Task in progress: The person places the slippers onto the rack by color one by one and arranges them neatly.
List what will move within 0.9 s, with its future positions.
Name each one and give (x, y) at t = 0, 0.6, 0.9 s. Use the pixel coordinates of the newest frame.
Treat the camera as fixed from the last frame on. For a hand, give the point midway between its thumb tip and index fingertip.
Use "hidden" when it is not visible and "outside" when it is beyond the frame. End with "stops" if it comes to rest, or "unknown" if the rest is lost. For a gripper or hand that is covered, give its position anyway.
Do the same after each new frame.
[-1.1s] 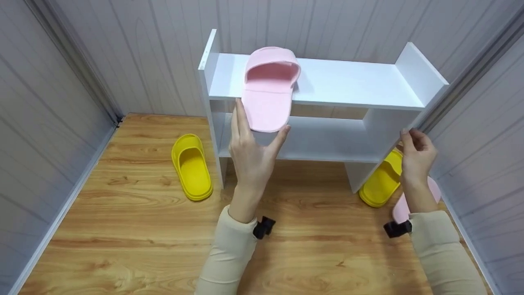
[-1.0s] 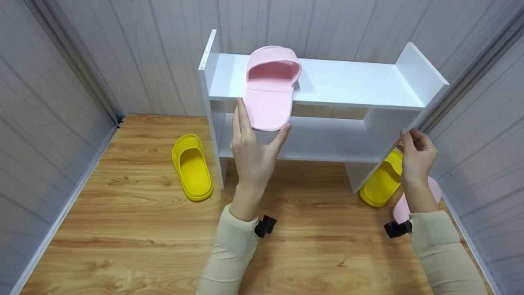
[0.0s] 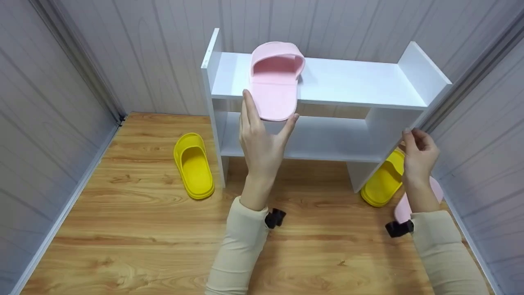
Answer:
left hand: (269, 101) (268, 104) (263, 112)

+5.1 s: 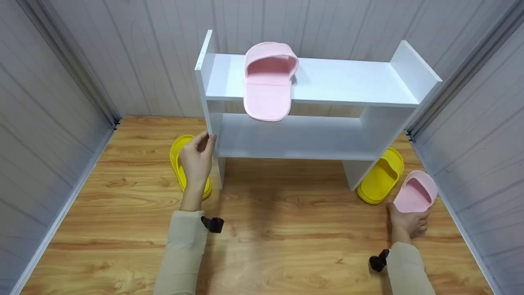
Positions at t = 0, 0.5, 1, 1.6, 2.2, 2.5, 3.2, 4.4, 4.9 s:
pink slipper: (415, 194) (415, 193) (426, 196) (435, 188) (443, 184) (440, 184) (431, 187) (414, 186) (402, 180)
right hand: (408, 205) (410, 206) (426, 210) (444, 201) (461, 199) (465, 199) (461, 200) (452, 195) (446, 193)

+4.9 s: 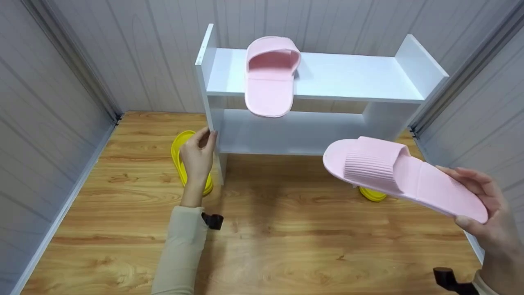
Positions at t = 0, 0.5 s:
pink slipper: (405, 178) (414, 149)
right hand: (451, 191) (460, 174)

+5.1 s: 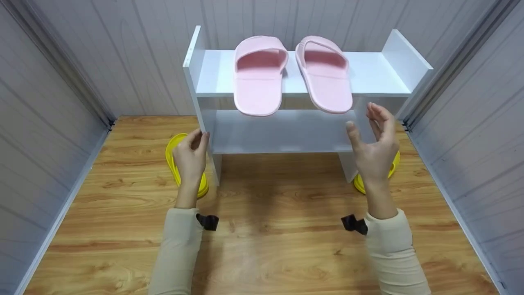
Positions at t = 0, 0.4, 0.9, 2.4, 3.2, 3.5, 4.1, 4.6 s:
left hand: (203, 129) (203, 129) (203, 129) (203, 130) (173, 141) (165, 151) (180, 171) (189, 176)
right hand: (357, 112) (369, 130) (390, 141) (378, 135) stops

